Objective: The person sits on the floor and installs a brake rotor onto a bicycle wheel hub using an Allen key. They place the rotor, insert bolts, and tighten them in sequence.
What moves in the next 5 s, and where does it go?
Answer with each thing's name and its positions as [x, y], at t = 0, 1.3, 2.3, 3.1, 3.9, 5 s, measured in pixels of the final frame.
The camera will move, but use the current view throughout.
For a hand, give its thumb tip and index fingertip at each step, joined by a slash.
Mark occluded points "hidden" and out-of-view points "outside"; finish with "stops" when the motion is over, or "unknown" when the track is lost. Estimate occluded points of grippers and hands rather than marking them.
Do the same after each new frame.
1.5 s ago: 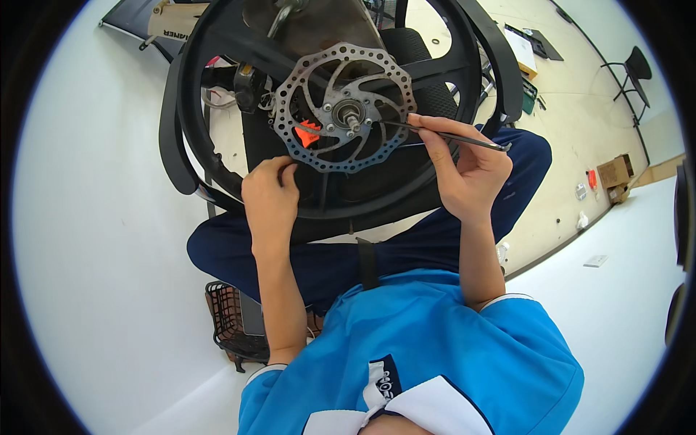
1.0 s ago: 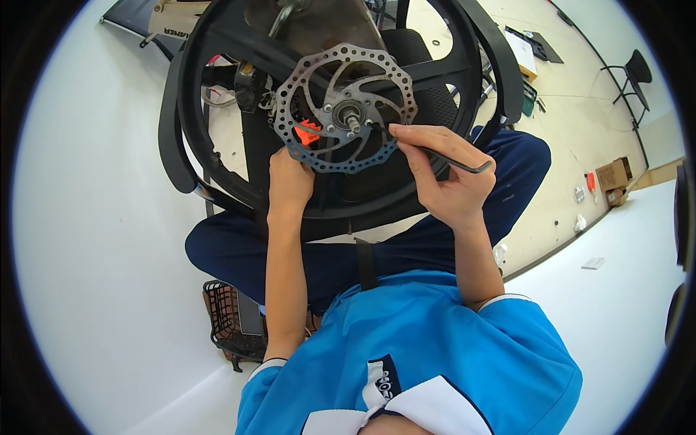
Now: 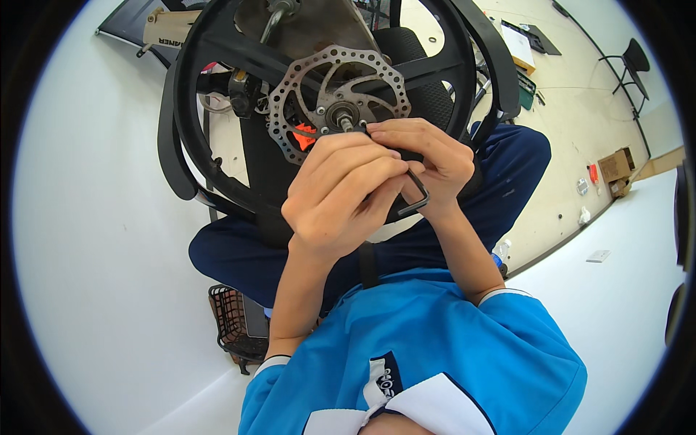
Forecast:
black Allen key: [415, 182] [422, 199] [252, 227] [281, 164] hidden [402, 191]
small steel bolt: [363, 124] hidden [394, 139] hidden hidden hidden
left hand: [399, 170]/[401, 149] [398, 172]/[411, 163] [293, 205]/[284, 186] [290, 156]/[288, 164] [218, 161]/[236, 155] [409, 201]/[413, 183]
right hand: [384, 150]/[378, 132] [376, 152]/[369, 128] [397, 155]/[400, 134] [369, 199]/[363, 181] [360, 212]/[350, 203] [371, 160]/[374, 146]

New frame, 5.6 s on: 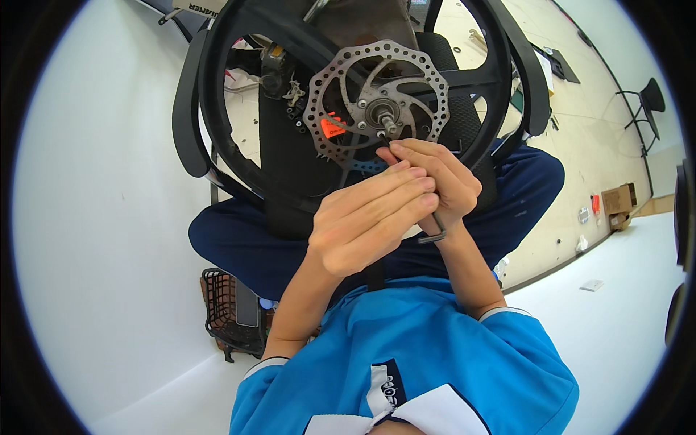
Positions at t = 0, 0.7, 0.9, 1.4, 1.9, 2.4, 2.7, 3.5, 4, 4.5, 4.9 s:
black Allen key: [434, 215] [399, 188] [384, 191] [416, 225] [414, 229] [408, 218] [407, 210] [408, 200] [345, 220] [161, 259] [194, 239]
small steel bolt: [381, 134] [381, 134] [378, 134] [378, 136] [378, 135] [379, 134] [379, 135] [379, 133] [376, 166] hidden hidden
left hand: [410, 200]/[425, 187] [397, 226]/[400, 223] [397, 223]/[381, 222] [399, 190]/[415, 184] [409, 187]/[419, 176] [402, 186]/[412, 175] [402, 173]/[395, 170] [410, 176]/[387, 176] [369, 208]/[336, 210] [172, 260]/[189, 237] [202, 242]/[220, 224]
right hand: [386, 163]/[397, 143] [378, 153]/[387, 145] [380, 152]/[380, 143] [388, 162]/[385, 143] [383, 173]/[385, 149] [386, 166]/[384, 143] [382, 156]/[387, 134] [383, 148]/[385, 134] [384, 172]/[382, 161] [315, 212]/[312, 206] [312, 175]/[309, 175]

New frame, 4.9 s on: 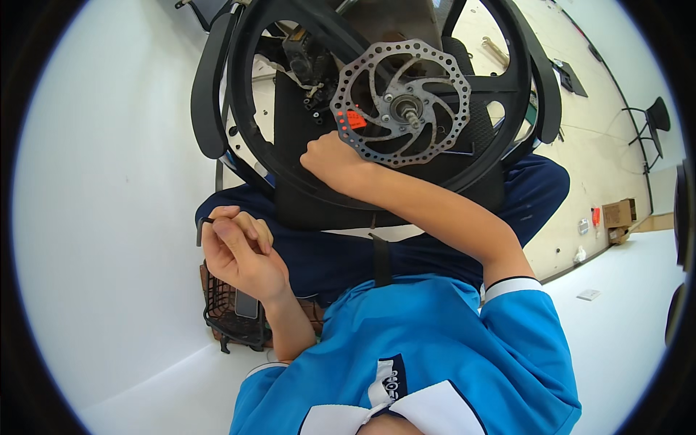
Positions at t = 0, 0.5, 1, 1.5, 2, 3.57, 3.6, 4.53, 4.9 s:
black Allen key: [207, 221] [332, 281] [420, 224] [420, 229] [409, 197] [386, 210] [388, 208] [409, 173] [399, 185]
left hand: [215, 224]/[235, 207] [367, 285]/[379, 252] [414, 194]/[423, 184] [412, 208]/[429, 186] [402, 177]/[398, 165] [403, 176]/[405, 166] [401, 175]/[403, 165] [396, 161]/[389, 143] [373, 135]/[379, 111]
right hand: [325, 167]/[322, 167] [347, 260]/[345, 235] [386, 148]/[397, 135] [386, 141]/[397, 130] [384, 155]/[393, 132] [386, 148]/[384, 130] [384, 148]/[384, 129] [393, 150]/[391, 128] [398, 146]/[384, 130]

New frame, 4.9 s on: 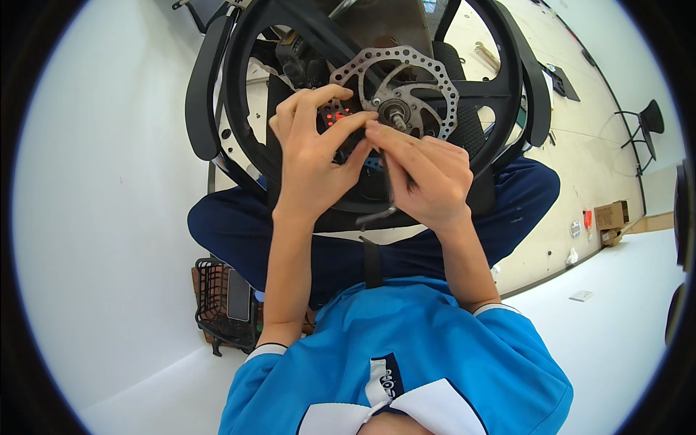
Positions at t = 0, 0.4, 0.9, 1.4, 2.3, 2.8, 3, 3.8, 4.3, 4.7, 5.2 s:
black Allen key: [388, 187] [439, 178] [429, 124] [396, 139] [359, 185] hidden hidden hidden hidden [390, 150] [391, 144]
left hand: [363, 138]/[370, 115] [369, 132]/[367, 120] [373, 131]/[370, 119] [374, 119]/[375, 101] [410, 146]/[397, 109] [374, 119]/[388, 103] [380, 114]/[389, 98] [380, 128]/[388, 116] [387, 133]/[396, 109] [374, 128]/[385, 111] [369, 118]/[390, 104]
right hand: [387, 148]/[374, 132] [398, 142]/[395, 123] [396, 119]/[392, 101] [393, 122]/[378, 99] [387, 168]/[360, 171] [353, 190]/[387, 148] [370, 179]/[386, 154] [374, 200]/[362, 158] [392, 186]/[375, 127] [384, 140]/[388, 116] [395, 132]/[394, 114]

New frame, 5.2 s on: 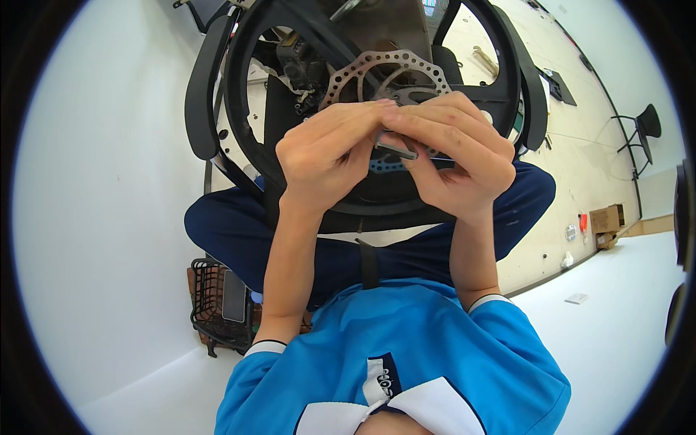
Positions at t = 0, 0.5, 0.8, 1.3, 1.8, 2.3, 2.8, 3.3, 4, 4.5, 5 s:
black Allen key: [389, 147] [392, 151] [405, 152] [424, 153] [396, 143] [436, 144] [368, 142] [393, 153] [444, 114] [407, 193] [386, 174]
small steel bolt: hidden hidden hidden hidden hidden hidden hidden hidden [377, 108] [299, 99] hidden
left hand: [368, 120]/[389, 107] [372, 118]/[385, 102] [372, 121]/[385, 107] [373, 122]/[391, 109] [368, 116]/[385, 101] [381, 117]/[391, 105] [365, 116]/[370, 100] [375, 123]/[380, 109] [360, 114]/[372, 100] [295, 108]/[288, 100] [329, 162]/[325, 160]
right hand: [394, 134]/[393, 117] [385, 137]/[378, 121] [394, 126]/[388, 106] [391, 133]/[388, 116] [400, 126]/[397, 115] [396, 143]/[424, 102] [380, 125]/[378, 112] [375, 131]/[375, 113] [420, 112]/[408, 91] [380, 156]/[384, 136] [372, 134]/[377, 125]

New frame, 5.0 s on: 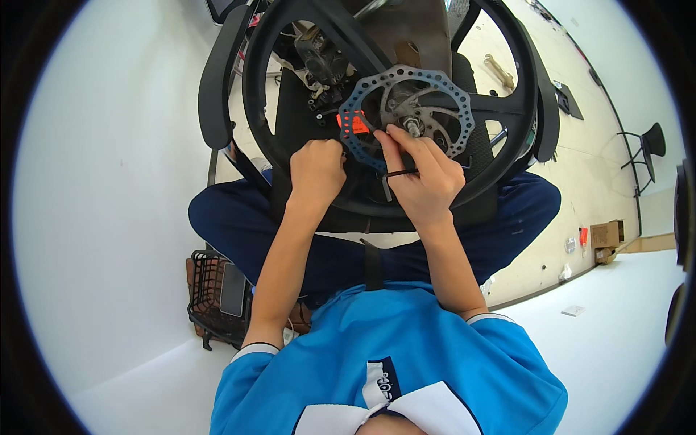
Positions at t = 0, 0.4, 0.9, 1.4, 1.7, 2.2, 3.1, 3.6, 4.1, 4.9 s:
black Allen key: [398, 174] [386, 181] [400, 184] [447, 231] [436, 240] [438, 234] [484, 160] [571, 223] [501, 161] [480, 166]
silver brake rotor: [406, 117] [404, 116] [407, 118] [407, 119] [404, 119] [404, 119] [390, 122] [427, 188] [395, 110] [397, 121]
small steel bolt: [387, 127] [387, 130] [388, 133] [390, 183] [391, 210] hidden hidden hidden hidden hidden
left hand: [338, 159]/[334, 156] [340, 154]/[335, 148] [364, 135]/[356, 120] [374, 128]/[373, 124] [335, 177]/[332, 167] [310, 135]/[319, 166] [324, 129]/[329, 136] [281, 153]/[296, 85] [338, 89]/[338, 53] [345, 95]/[338, 70]
right hand: [386, 133]/[393, 124] [384, 136]/[388, 129] [389, 141]/[397, 131] [412, 189]/[419, 180] [390, 216]/[396, 207] [408, 217]/[413, 207] [440, 145]/[438, 143] [519, 186]/[514, 150] [449, 124]/[451, 102] [440, 138]/[457, 125]

